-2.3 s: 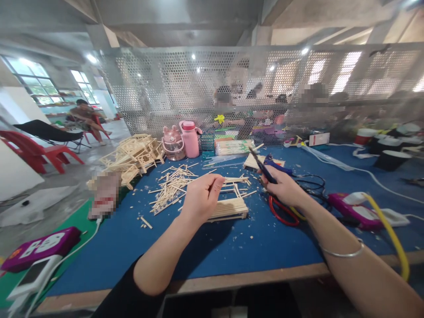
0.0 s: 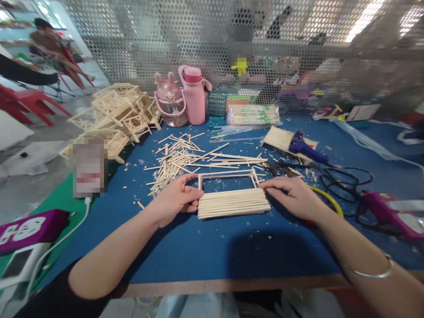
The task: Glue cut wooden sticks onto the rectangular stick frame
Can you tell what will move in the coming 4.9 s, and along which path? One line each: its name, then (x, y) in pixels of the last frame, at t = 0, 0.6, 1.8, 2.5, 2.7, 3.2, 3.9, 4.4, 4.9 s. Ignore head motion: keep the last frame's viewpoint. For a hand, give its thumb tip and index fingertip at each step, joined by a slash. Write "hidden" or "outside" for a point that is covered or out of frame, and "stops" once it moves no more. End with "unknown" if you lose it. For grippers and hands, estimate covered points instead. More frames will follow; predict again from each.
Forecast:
blue hot glue gun: (305, 147) (305, 147) (300, 146) (314, 151) (320, 154) (303, 177) (302, 179) (295, 167) (228, 178)
thin wooden stick: (229, 191) (229, 191) (193, 152) (200, 169) (200, 170) (200, 168) (201, 168) (179, 152) (186, 154)
left hand: (206, 193)/(200, 176) (198, 185)/(195, 174) (199, 165)/(197, 171) (206, 183)/(205, 178) (203, 182)/(203, 177) (205, 182)/(204, 179) (205, 183)/(204, 179) (181, 162)/(187, 167) (179, 165)/(187, 169)
right hand: (269, 189)/(258, 188) (269, 193)/(256, 190) (305, 156)/(309, 142) unknown

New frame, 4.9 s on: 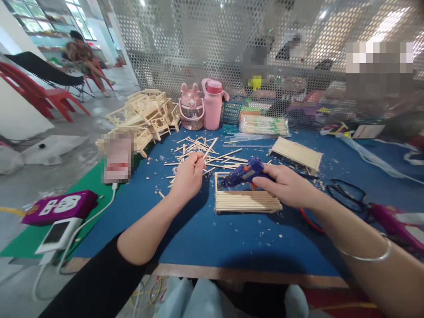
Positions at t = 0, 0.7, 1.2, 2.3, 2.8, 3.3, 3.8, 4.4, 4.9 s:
blue hot glue gun: (246, 172) (243, 172) (289, 159) (305, 154) stops
thin wooden stick: (207, 151) (210, 153) (213, 156) (257, 185) (258, 185) (229, 190) (229, 190) (229, 190) hidden
left hand: (203, 159)/(207, 164) (205, 161)/(209, 165) (208, 164)/(211, 164) (253, 184)/(254, 190) (253, 180)/(253, 183) (210, 169)/(211, 167) (214, 178)/(216, 174) (212, 172)/(213, 167) (271, 211)/(261, 182)
right hand: (253, 179)/(253, 186) (250, 180)/(241, 176) (292, 168)/(284, 163) (303, 163)/(305, 146) (303, 164)/(302, 147) (247, 215)/(238, 192) (237, 217)/(234, 191) (237, 218)/(236, 189) (313, 163)/(305, 144)

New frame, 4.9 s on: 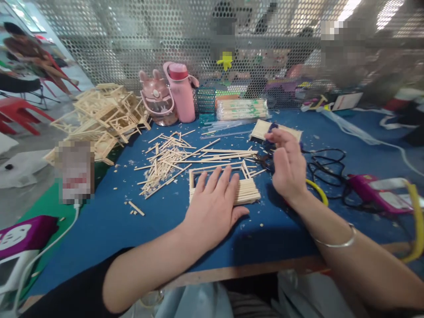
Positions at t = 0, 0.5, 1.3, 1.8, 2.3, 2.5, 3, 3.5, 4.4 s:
left hand: (246, 207)/(236, 177) (242, 200)/(235, 178) (243, 200)/(233, 180) (242, 200)/(234, 181) (186, 171)/(183, 175) (194, 194)/(190, 198) (197, 199)/(193, 201) (189, 184)/(185, 183) (187, 163)/(188, 165)
right hand: (282, 151)/(274, 129) (282, 143)/(262, 132) (271, 160)/(254, 144) (269, 167)/(262, 148) (259, 172)/(260, 174) (254, 177)/(255, 178) (252, 178)/(253, 180) (258, 171)/(257, 169) (262, 149)/(259, 149)

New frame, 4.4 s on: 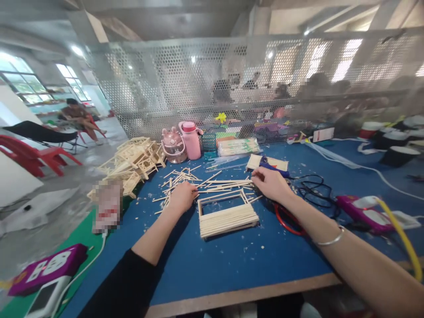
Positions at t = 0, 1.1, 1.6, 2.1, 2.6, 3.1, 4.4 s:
thin wooden stick: (224, 185) (221, 184) (225, 204) (222, 196) (224, 187) (237, 186) (224, 211)
left hand: (197, 192)/(198, 194) (194, 187)/(194, 196) (212, 208)/(214, 207) (201, 199)/(202, 196) (193, 193)/(193, 191) (204, 200)/(205, 203) (204, 211)/(202, 200)
right hand: (255, 178)/(254, 177) (255, 181)/(252, 184) (240, 203)/(237, 206) (247, 196)/(244, 197) (251, 187)/(252, 184) (257, 180)/(258, 178) (239, 206)/(231, 210)

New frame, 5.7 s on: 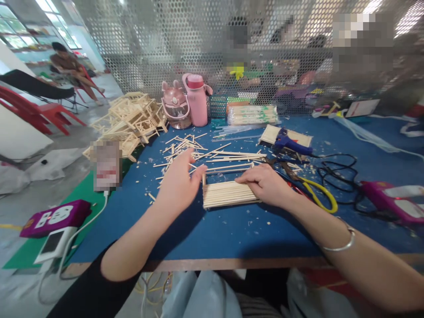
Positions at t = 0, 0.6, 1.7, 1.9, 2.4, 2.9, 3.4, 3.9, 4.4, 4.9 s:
thin wooden stick: hidden hidden hidden hidden hidden hidden hidden (233, 171) (251, 146) (247, 150)
left hand: (211, 173)/(203, 155) (247, 198)/(238, 174) (246, 195)/(240, 177) (246, 195)/(240, 177) (247, 196)/(240, 177) (210, 198)/(199, 179) (213, 200)/(204, 183) (205, 185)/(195, 166) (176, 192)/(171, 196) (203, 198)/(179, 177)
right hand: (249, 181)/(236, 185) (247, 182)/(236, 187) (280, 187)/(272, 178) (270, 176)/(263, 173) (265, 177)/(258, 180) (264, 178)/(259, 182) (264, 178)/(259, 182) (268, 172)/(263, 176) (280, 162)/(275, 164) (279, 162)/(273, 165)

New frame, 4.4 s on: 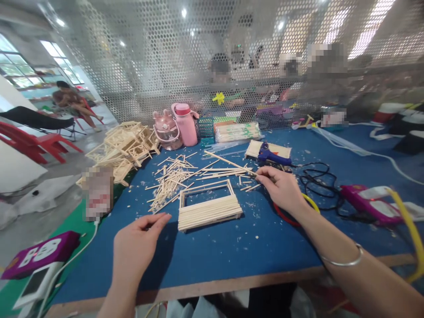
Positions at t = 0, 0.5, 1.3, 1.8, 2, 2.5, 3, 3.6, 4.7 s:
blue-handled cutting pliers: (258, 178) (258, 178) (258, 178) (258, 178) (265, 182) (288, 147) (306, 202) (275, 190) (249, 197)
thin wooden stick: (233, 164) (231, 168) (204, 202) (199, 200) (200, 195) (233, 218) (270, 258) (217, 180) (214, 198)
left hand: (166, 215)/(162, 220) (192, 219)/(170, 200) (238, 197)/(237, 200) (230, 192)/(228, 200) (221, 190)/(221, 195) (237, 225)/(242, 216) (274, 268)/(286, 276) (219, 181)/(225, 191) (229, 194)/(232, 210)
right hand: (260, 177)/(257, 178) (259, 177)/(255, 180) (250, 196)/(237, 195) (258, 188)/(253, 183) (269, 190)/(275, 193) (312, 175)/(313, 196) (270, 228)/(257, 212) (283, 210)/(265, 173) (272, 222)/(245, 188)

